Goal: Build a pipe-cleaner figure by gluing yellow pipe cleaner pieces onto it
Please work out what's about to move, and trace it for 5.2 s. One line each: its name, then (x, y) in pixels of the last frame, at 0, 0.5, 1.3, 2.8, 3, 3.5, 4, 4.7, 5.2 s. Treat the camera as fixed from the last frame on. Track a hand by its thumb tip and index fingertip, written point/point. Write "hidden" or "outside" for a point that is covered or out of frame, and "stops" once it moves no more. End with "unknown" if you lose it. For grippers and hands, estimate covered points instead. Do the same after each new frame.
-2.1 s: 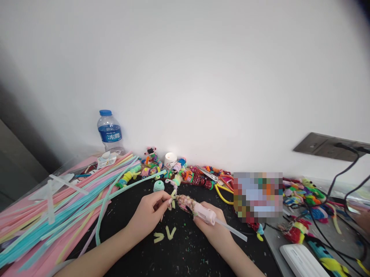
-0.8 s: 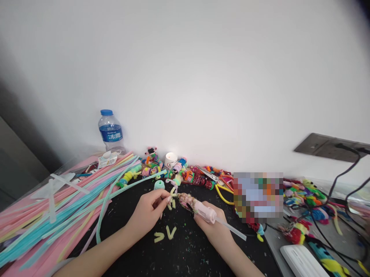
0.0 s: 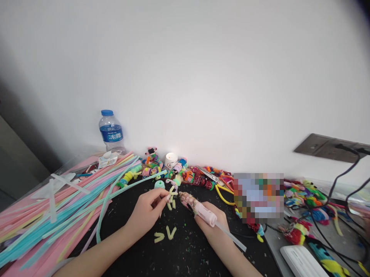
pink hot glue gun: (199, 209) (198, 214) (197, 216) (197, 214) (198, 213) (194, 209) (192, 209) (192, 206) (192, 206)
short yellow pipe cleaner piece: (172, 193) (173, 195) (173, 196) (173, 195) (172, 194) (173, 195) (180, 211) (183, 221) (183, 221)
left hand: (168, 196)/(171, 202) (170, 199)/(173, 203) (170, 201)/(173, 205) (170, 199)/(173, 203) (169, 198)/(172, 202) (170, 198)/(171, 203) (179, 211)/(176, 219) (182, 222)/(178, 229) (180, 221)/(178, 228)
right hand: (198, 216)/(197, 217) (198, 218)/(196, 217) (196, 220)/(194, 218) (197, 218)/(195, 216) (198, 217)/(195, 214) (206, 218)/(197, 202) (197, 223)/(191, 202) (192, 224)/(186, 216) (192, 222)/(187, 220)

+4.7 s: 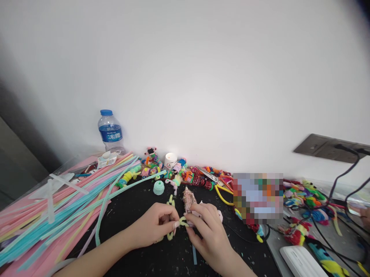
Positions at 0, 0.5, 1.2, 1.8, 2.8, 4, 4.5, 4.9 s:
left hand: (181, 222)/(177, 230) (179, 222)/(178, 229) (177, 223)/(180, 228) (176, 223)/(181, 227) (177, 219)/(181, 226) (177, 221)/(182, 227) (176, 220)/(182, 228) (178, 219)/(182, 223)
right hand: (191, 224)/(185, 217) (191, 223)/(186, 221) (190, 227)/(184, 223) (190, 225)/(184, 224) (191, 224)/(185, 223) (191, 224)/(184, 225) (191, 222)/(185, 225) (192, 221)/(185, 222)

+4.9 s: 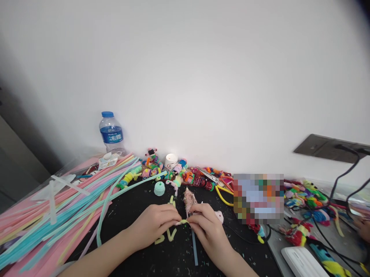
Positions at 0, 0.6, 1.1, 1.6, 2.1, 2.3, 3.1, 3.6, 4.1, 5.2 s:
short yellow pipe cleaner piece: (183, 222) (172, 197) (170, 198) (171, 198) (171, 198) (171, 198) (171, 198) (171, 198) (171, 198) hidden
short yellow pipe cleaner piece: (171, 236) (171, 236) (171, 236) (171, 236) (180, 234) (179, 233) (181, 220) (182, 218) (183, 217) (174, 196)
left hand: (178, 220)/(183, 224) (167, 199)/(172, 200) (167, 198)/(173, 194) (173, 250)/(174, 232) (178, 235)/(180, 237) (179, 231)/(179, 235) (179, 223)/(180, 224) (179, 217)/(179, 226) (179, 217)/(179, 224) (170, 199)/(170, 204)
right hand: (193, 221)/(186, 222) (201, 216)/(194, 209) (202, 214)/(194, 210) (203, 214)/(194, 211) (187, 233)/(183, 228) (186, 233)/(180, 234) (195, 222)/(185, 224) (195, 221)/(186, 221) (195, 219)/(187, 220) (207, 223)/(198, 205)

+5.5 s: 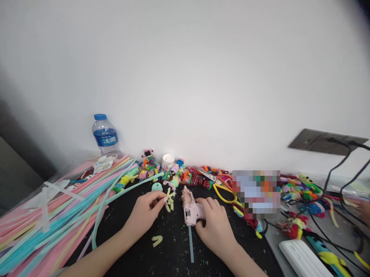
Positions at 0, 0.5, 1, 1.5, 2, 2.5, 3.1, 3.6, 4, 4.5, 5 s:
pink hot glue gun: (190, 209) (198, 208) (197, 209) (197, 209) (198, 208) (198, 207) (198, 206) (198, 204) (190, 210) (188, 204) (188, 204)
short yellow pipe cleaner piece: (169, 195) (170, 196) (171, 197) (171, 197) (171, 197) (171, 196) (171, 196) (172, 195) (174, 200) (182, 217) (183, 220)
left hand: (167, 197)/(167, 203) (167, 199)/(169, 204) (167, 201)/(171, 205) (167, 201)/(171, 206) (167, 201)/(171, 206) (168, 201)/(171, 206) (167, 200)/(170, 206) (167, 200)/(169, 204) (170, 205)/(171, 209) (177, 219)/(179, 225) (177, 223)/(178, 228)
right hand: (205, 220)/(196, 204) (196, 215)/(198, 219) (194, 216)/(197, 222) (195, 216)/(195, 220) (196, 215)/(195, 219) (196, 214)/(196, 218) (196, 212)/(196, 217) (201, 211)/(198, 207) (207, 218)/(198, 200) (192, 223)/(183, 210) (192, 220)/(184, 214)

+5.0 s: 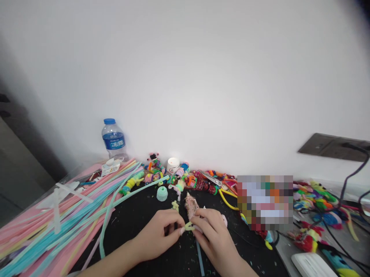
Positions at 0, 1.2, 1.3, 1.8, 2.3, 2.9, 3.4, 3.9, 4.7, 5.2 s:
right hand: (198, 227)/(190, 220) (197, 227)/(192, 227) (197, 227)/(191, 228) (197, 227)/(191, 229) (197, 227)/(191, 227) (197, 229)/(191, 229) (196, 229)/(191, 231) stops

